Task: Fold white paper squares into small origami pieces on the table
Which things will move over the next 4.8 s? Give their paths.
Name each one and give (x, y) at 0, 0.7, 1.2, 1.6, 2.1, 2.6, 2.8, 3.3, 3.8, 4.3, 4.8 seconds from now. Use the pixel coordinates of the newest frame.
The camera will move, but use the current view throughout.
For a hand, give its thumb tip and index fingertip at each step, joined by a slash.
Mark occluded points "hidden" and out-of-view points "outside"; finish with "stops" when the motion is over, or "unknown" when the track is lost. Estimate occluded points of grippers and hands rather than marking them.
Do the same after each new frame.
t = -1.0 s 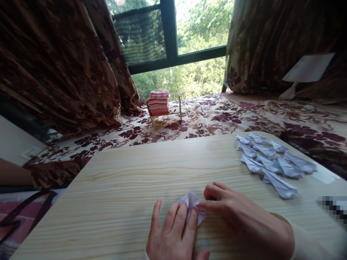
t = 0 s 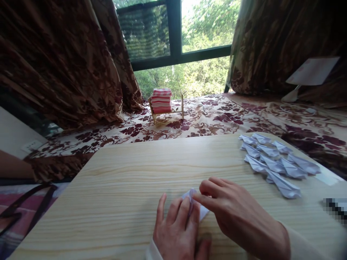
white folded origami paper: (194, 204) (194, 203) (194, 202) (194, 202) (197, 208) (191, 215) (192, 214) (191, 212) (192, 213) stops
left hand: (206, 235)/(199, 207) (209, 236)/(200, 206) (208, 235)/(200, 207) (203, 233)/(199, 206) (196, 230)/(200, 215) (186, 216)/(186, 194) (188, 214)/(190, 194) (187, 208)/(191, 208) (189, 204)/(192, 209) (190, 202)/(193, 208) (191, 201)/(195, 208)
right hand: (209, 201)/(196, 205) (207, 203)/(197, 206) (204, 202)/(194, 203) (203, 204)/(194, 204) (208, 191)/(192, 188) (205, 204)/(196, 206) (203, 205)/(199, 208) (203, 200)/(201, 206) (200, 202)/(199, 207) (199, 200)/(199, 208) (200, 198)/(206, 212)

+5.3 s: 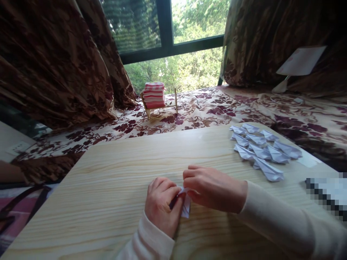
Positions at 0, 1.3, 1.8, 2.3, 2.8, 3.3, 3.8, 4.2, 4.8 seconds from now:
white folded origami paper: (184, 201) (184, 200) (182, 200) (182, 196) (184, 193) (184, 194) (182, 193) (178, 192) (178, 191)
left hand: (181, 190)/(185, 196) (179, 201)/(182, 202) (171, 212)/(183, 197) (181, 217)/(185, 202) (184, 217)/(187, 195) (191, 218)/(188, 197) (193, 222)/(187, 197) (192, 221)/(187, 197) (184, 219)/(181, 197)
right hand: (190, 191)/(191, 196) (197, 201)/(191, 208) (195, 201)/(187, 195) (191, 199)/(186, 195) (193, 197)/(182, 185) (191, 200)/(182, 192) (191, 197)/(182, 193) (185, 199)/(183, 199) (185, 200)/(180, 196)

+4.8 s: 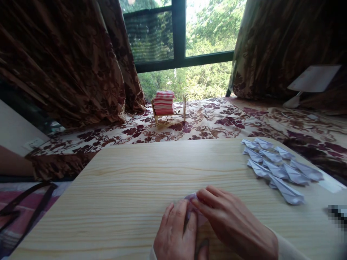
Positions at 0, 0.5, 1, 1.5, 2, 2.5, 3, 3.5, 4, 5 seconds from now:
white folded origami paper: (191, 204) (197, 210) (195, 203) (194, 201) (197, 205) (197, 207) (195, 207) (199, 210) (199, 212) (202, 217)
left hand: (197, 236)/(195, 211) (210, 241)/(202, 215) (218, 240)/(206, 209) (215, 235)/(205, 210) (215, 239)/(207, 211) (217, 241)/(209, 214) (218, 241)/(208, 213) (220, 243)/(209, 212) (220, 244)/(208, 212) (196, 215)/(199, 202)
right hand: (198, 215)/(193, 210) (201, 215)/(196, 210) (203, 219)/(193, 204) (203, 216)/(193, 203) (218, 221)/(209, 216) (204, 203)/(202, 204) (203, 212)/(199, 209) (208, 208)/(197, 206) (206, 211)/(196, 209) (207, 219)/(196, 208)

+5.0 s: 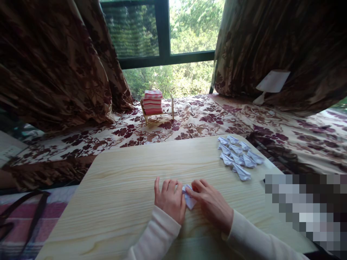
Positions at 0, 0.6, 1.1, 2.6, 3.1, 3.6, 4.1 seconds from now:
white folded origami paper: (189, 197) (189, 197) (191, 197) (200, 203) (201, 229) (187, 211) (190, 217)
left hand: (185, 196)/(186, 188) (183, 201)/(185, 192) (190, 198)/(192, 188) (193, 196)/(194, 195) (193, 205)/(191, 222) (191, 214)/(189, 224) (196, 220)/(196, 227)
right hand: (192, 198)/(185, 193) (194, 200)/(187, 193) (194, 198)/(188, 193) (202, 199)/(199, 197) (199, 211)/(208, 228) (210, 208)/(203, 205) (201, 215)/(199, 219)

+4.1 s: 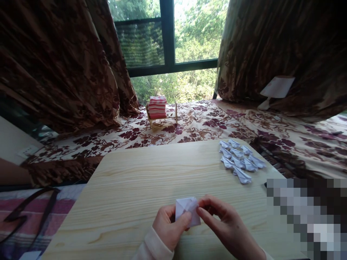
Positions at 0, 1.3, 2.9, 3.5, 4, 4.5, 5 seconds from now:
white folded origami paper: (188, 212) (187, 213) hidden (179, 205) (181, 208) stops
right hand: (198, 209)/(196, 214) (202, 218)/(193, 221) (195, 198)/(192, 200) (194, 211)/(185, 207) (191, 208)/(189, 212) (191, 202)/(191, 208) (188, 201)/(188, 202)

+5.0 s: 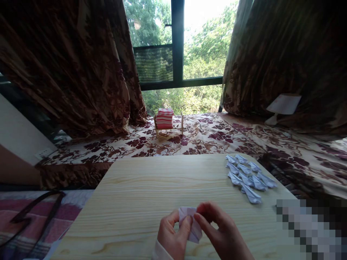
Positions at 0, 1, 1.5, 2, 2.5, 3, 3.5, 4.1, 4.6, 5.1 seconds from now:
white folded origami paper: (190, 223) (202, 239) (203, 242) (196, 223) (196, 222) (198, 223) (198, 223) (197, 223) (196, 224) (200, 226)
left hand: (193, 214)/(196, 218) (207, 232)/(202, 240) (206, 237)/(203, 245) unknown
right hand: (196, 215)/(196, 217) (203, 218)/(214, 239) (197, 223)/(209, 237) (203, 226)/(209, 237) (212, 221)/(208, 213) (211, 226)/(207, 213) (210, 226)/(206, 222) (211, 228)/(203, 229) (212, 232)/(200, 231) (210, 222)/(208, 228)

